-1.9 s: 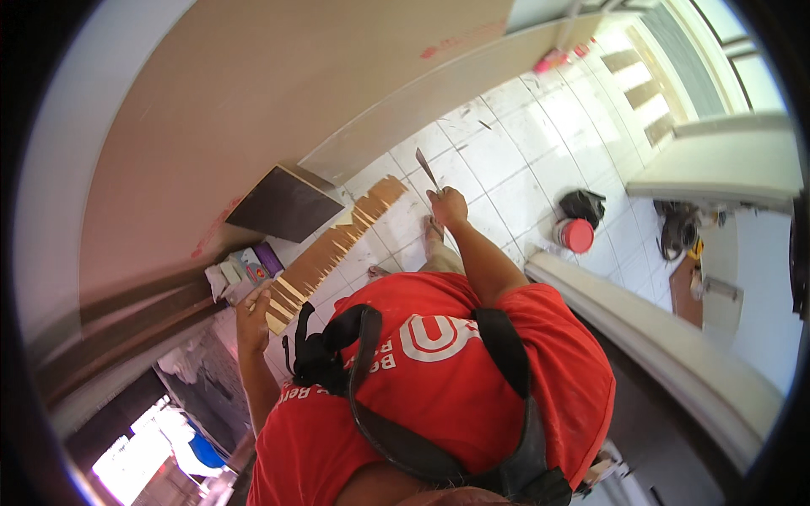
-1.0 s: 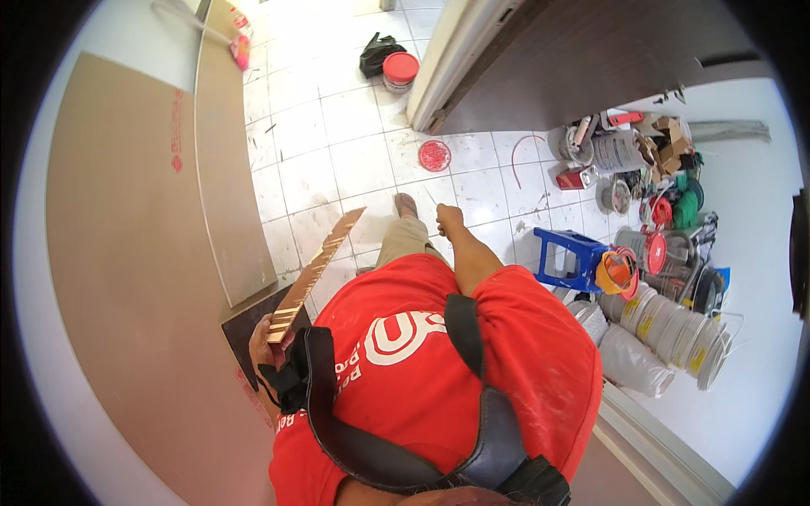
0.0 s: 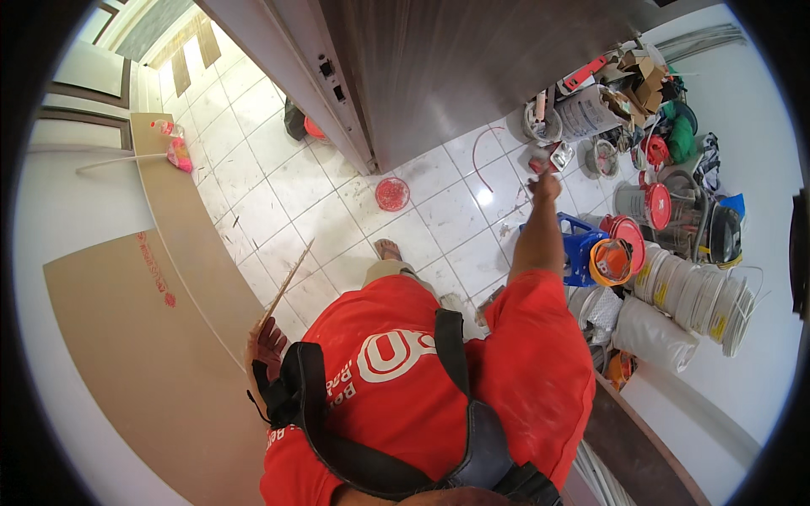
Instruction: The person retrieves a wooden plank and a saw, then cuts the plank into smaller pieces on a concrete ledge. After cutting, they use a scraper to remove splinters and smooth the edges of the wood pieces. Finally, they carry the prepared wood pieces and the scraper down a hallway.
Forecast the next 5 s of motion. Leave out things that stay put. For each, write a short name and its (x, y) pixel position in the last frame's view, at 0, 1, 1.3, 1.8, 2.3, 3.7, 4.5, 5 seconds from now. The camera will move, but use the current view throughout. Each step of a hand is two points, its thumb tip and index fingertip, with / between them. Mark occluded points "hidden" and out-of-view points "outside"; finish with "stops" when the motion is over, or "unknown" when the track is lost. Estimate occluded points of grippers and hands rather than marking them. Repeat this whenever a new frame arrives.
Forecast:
thin wooden plank: (283, 288) (224, 271) (202, 241) (207, 128) (233, 64) outside outside outside
left hand: (247, 330)/(260, 317) (170, 329)/(183, 319) (147, 301)/(158, 291) (170, 249)/(178, 253) (195, 206)/(199, 210) (165, 35)/(166, 38) outside outside
right hand: (542, 168)/(537, 175) (288, 245)/(265, 207) (255, 226)/(228, 194) (225, 145)/(230, 118) (226, 78)/(247, 64) outside outside outside

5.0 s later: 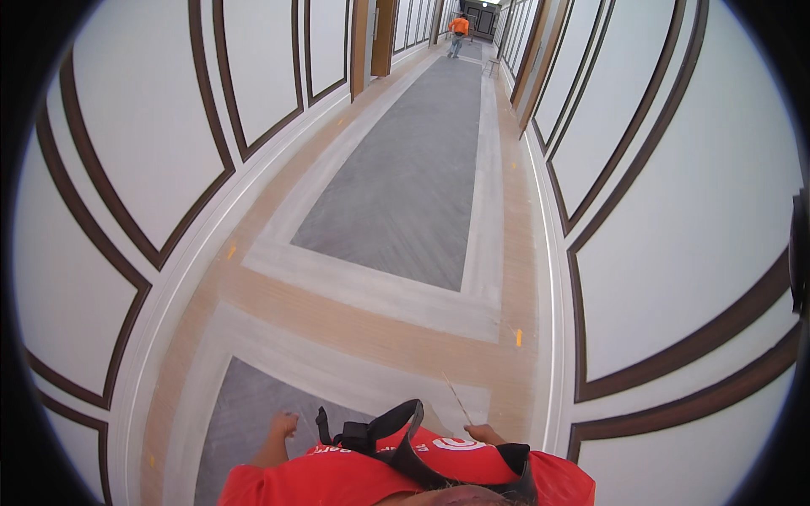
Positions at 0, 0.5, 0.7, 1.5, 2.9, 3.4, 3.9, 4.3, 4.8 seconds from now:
thin wooden plank: (463, 410) (449, 322) (450, 255) hidden (448, 114) (458, 112) (463, 108) (472, 81) (475, 95)
left hand: (299, 414)/(293, 413) (327, 341)/(323, 338) (332, 304)/(327, 307) (352, 193)/(348, 195) (387, 125)/(381, 130) (406, 104)/(400, 107) (418, 90)/(415, 94) (425, 90)/(422, 93) (437, 75)/(434, 77)
right hand: (463, 430)/(472, 433) (453, 335)/(464, 343) (453, 272)/(464, 279) (450, 231)/(456, 240) (448, 117)/(455, 122) (455, 113)/(459, 119) (462, 106)/(466, 111) (470, 84)/(474, 87) (472, 94)/(475, 98)

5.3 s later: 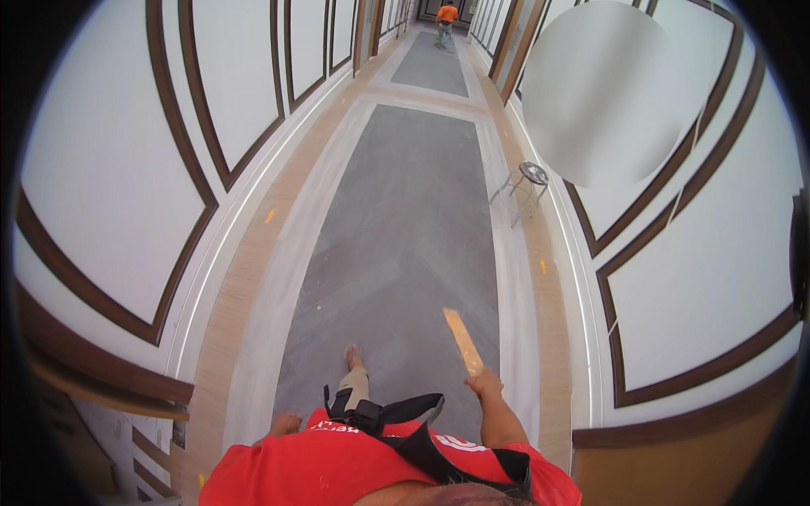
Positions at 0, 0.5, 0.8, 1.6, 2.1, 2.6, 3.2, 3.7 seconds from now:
thin wooden plank: (466, 347) (469, 321) (458, 291) (462, 199) (447, 146) (450, 120) (457, 109) (461, 80)
left hand: (305, 411)/(300, 412) (333, 260)/(326, 258) (341, 239)/(334, 243) (372, 157)/(365, 160) (377, 148)/(373, 152) (391, 115)/(385, 119) (405, 99)/(399, 103) (415, 80)/(410, 84)
right hand: (466, 380)/(483, 375) (451, 347)/(460, 352) (453, 298)/(462, 306) (458, 211)/(461, 214) (450, 151)/(450, 160) (451, 124)/(453, 131) (459, 107)/(465, 116) (464, 82)/(467, 88)

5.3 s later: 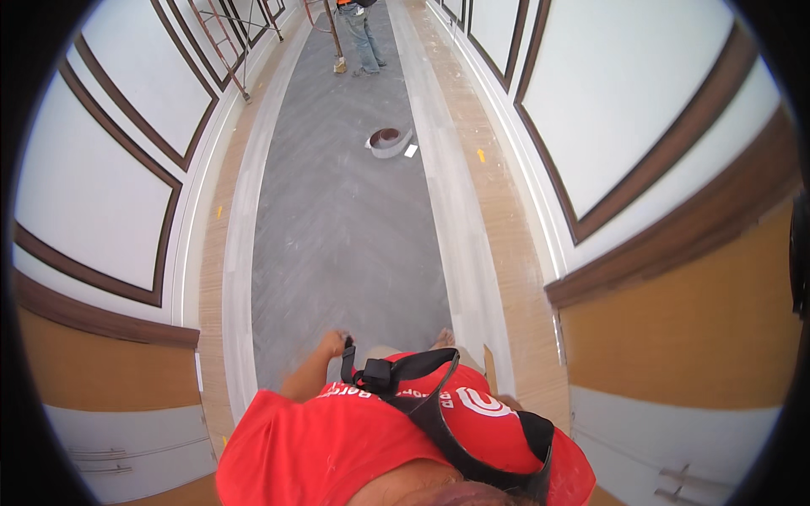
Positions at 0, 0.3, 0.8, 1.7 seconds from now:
thin wooden plank: (490, 373) (506, 239) (515, 231) (486, 88)
left hand: (352, 342)/(347, 334) (357, 339)/(352, 340) (384, 159)/(377, 162) (394, 109)/(387, 114)
right hand: (483, 398)/(492, 403) (502, 267)/(516, 264) (499, 259)/(508, 268) (483, 102)/(498, 102)

